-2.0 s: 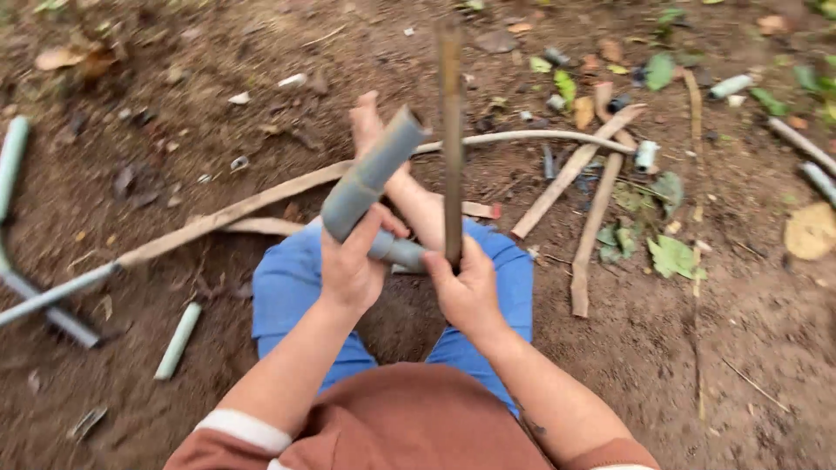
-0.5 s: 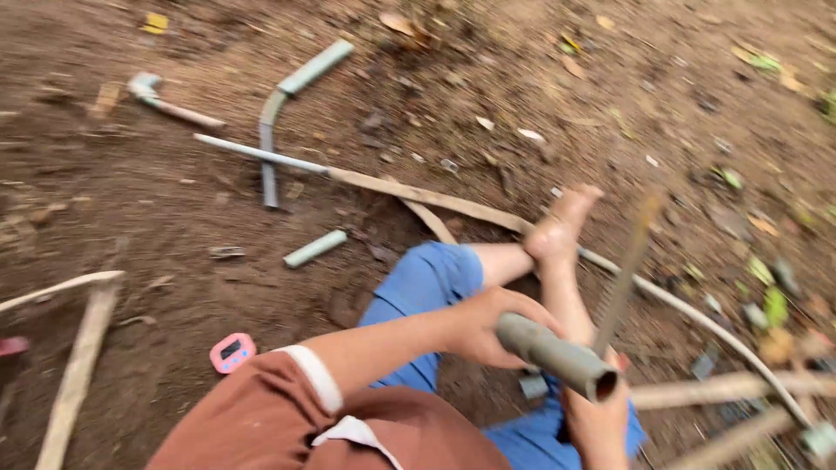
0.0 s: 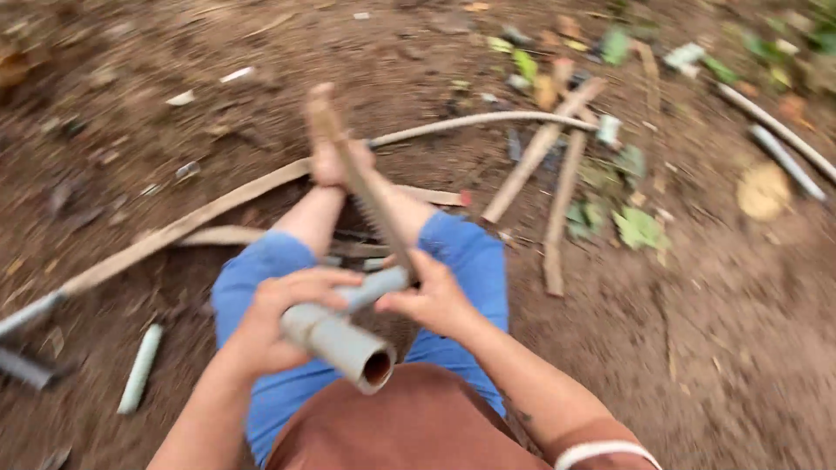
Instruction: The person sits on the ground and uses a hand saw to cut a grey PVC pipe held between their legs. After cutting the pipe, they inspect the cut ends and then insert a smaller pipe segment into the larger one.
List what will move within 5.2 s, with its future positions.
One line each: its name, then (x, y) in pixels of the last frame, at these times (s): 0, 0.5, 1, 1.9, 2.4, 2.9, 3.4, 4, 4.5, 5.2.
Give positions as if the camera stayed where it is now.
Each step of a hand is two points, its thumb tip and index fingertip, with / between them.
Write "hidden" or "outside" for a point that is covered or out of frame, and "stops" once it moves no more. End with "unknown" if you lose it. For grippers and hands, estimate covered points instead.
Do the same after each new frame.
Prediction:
grey PVC pipe with elbow joint: (317, 326) (320, 331) (329, 299) (305, 277) (293, 274) (293, 278) (289, 275) (290, 271) (289, 264) (304, 284)
rusty hand saw blade: (372, 202) (381, 202) (403, 177) (403, 199) (395, 169) (412, 174) (348, 238) (362, 186) (391, 167) (393, 186)
left hand: (336, 341)/(343, 311) (342, 336)/(352, 316) (369, 313)/(361, 287) (349, 281)/(342, 272) (336, 274)/(331, 269) (337, 274)/(332, 269) (329, 270)/(326, 267) (332, 262)/(329, 255) (327, 260)/(320, 262) (346, 302)/(291, 237)
right hand: (375, 308)/(386, 268) (387, 300)/(390, 281) (395, 284)/(413, 257) (391, 277)/(408, 246) (378, 297)/(396, 258) (388, 286)/(408, 246) (385, 287)/(403, 252) (383, 287)/(400, 247) (375, 290)/(402, 245) (392, 286)/(393, 258)

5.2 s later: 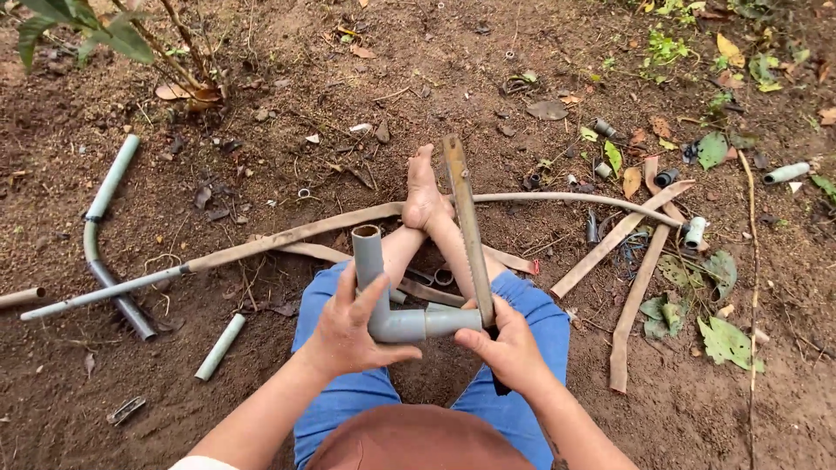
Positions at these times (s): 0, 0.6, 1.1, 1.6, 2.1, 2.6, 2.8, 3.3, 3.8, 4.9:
grey PVC pipe with elbow joint: (383, 320) (374, 301) (382, 282) (411, 289) (413, 274) (415, 300) (417, 311) (396, 358) (423, 294) (388, 302)
rusty hand saw blade: (472, 248) (441, 261) (442, 209) (395, 212) (434, 168) (373, 195) (363, 206) (331, 341) (420, 184) (483, 233)
left hand: (414, 345)/(382, 276) (402, 331)/(406, 322) (404, 289)/(407, 287) (412, 307)/(411, 281) (421, 289)/(410, 269) (413, 336)/(415, 319) (417, 354)/(413, 339) (421, 376)/(423, 367) (425, 320)/(433, 292) (398, 340)/(406, 324)
right hand: (458, 337)/(462, 312) (436, 339)/(443, 321) (438, 294)/(451, 268) (440, 295)/(457, 257) (445, 287)/(455, 248) (441, 311)/(457, 271) (448, 325)/(457, 276) (443, 327)/(445, 277) (440, 306)/(453, 260) (535, 297)/(516, 290)

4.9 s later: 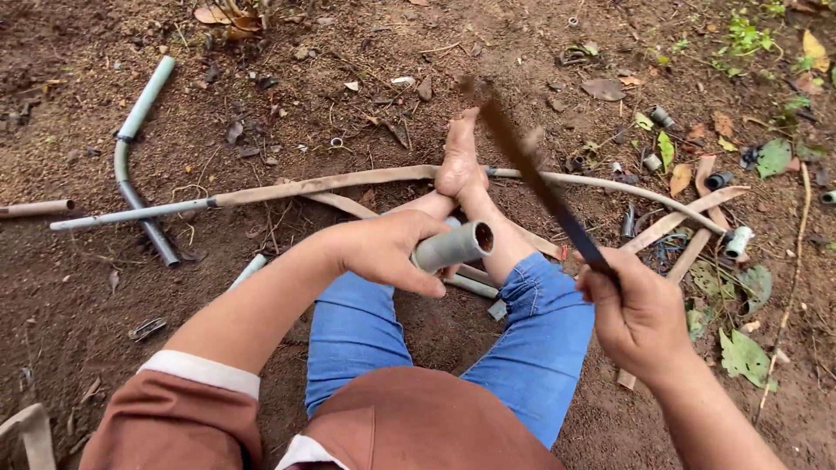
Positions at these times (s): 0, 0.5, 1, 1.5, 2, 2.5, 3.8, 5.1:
grey PVC pipe with elbow joint: (434, 253) (459, 283) (469, 274) (459, 215) (480, 241) (470, 358) (419, 184) (419, 163)
rusty hand saw blade: (546, 196) (430, 235) (439, 182) (513, 128) (472, 161) (370, 288) (474, 127) (515, 82)
left hand: (439, 293)/(449, 279) (469, 338)/(464, 322) (481, 318)/(483, 298) (490, 237)/(490, 210) (487, 269)/(501, 236) (499, 384)/(493, 379) (496, 240)/(505, 209) (498, 190)/(497, 175)
right hand: (592, 271)/(572, 261) (501, 320)/(525, 265) (496, 303)/(532, 261) (516, 246)/(539, 250) (507, 270)/(555, 251) (502, 317)/(515, 286) (510, 238)/(543, 232) (509, 194)/(534, 188)

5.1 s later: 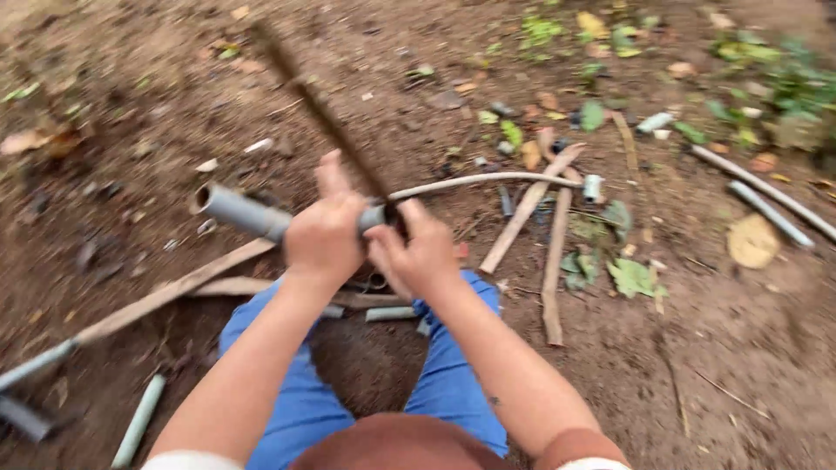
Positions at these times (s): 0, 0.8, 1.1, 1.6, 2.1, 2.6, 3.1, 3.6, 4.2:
grey PVC pipe with elbow joint: (281, 226) (286, 250) (290, 250) (280, 299) (267, 289) (285, 329) (291, 369) (343, 391) (356, 290)
rusty hand saw blade: (337, 133) (369, 189) (383, 196) (434, 207) (439, 248) (397, 281) (393, 274) (397, 282) (435, 341)
left hand: (368, 227)/(360, 214) (353, 262)/(354, 234) (352, 252)/(351, 237) (336, 284)/(315, 270) (281, 234)/(293, 260) (318, 287)/(330, 301) (341, 313)/(352, 309) (356, 356)/(361, 333) (327, 307)/(317, 285)
right hand: (368, 231)/(391, 217) (374, 266)/(384, 253) (376, 268)/(375, 265) (433, 284)/(441, 267) (449, 313)/(449, 302) (424, 334)/(424, 324) (404, 338)/(408, 325) (398, 331)/(386, 337) (417, 309)/(409, 299)

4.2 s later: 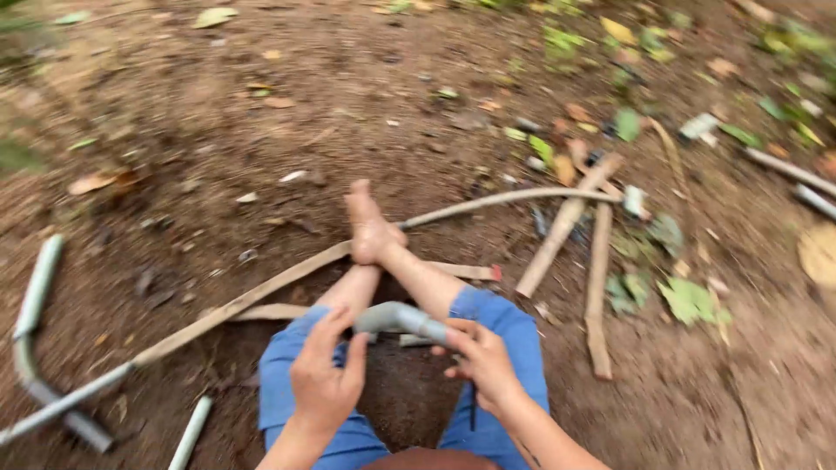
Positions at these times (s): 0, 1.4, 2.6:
grey PVC pipe with elbow joint: (389, 317) (421, 272) (243, 393)
rusty hand saw blade: (470, 366) (501, 300) (445, 338)
left hand: (361, 337)/(350, 315) (279, 345)/(297, 370) (374, 382)/(367, 323)
right hand: (450, 333)/(442, 324) (482, 306)/(469, 292) (446, 389)/(436, 379)

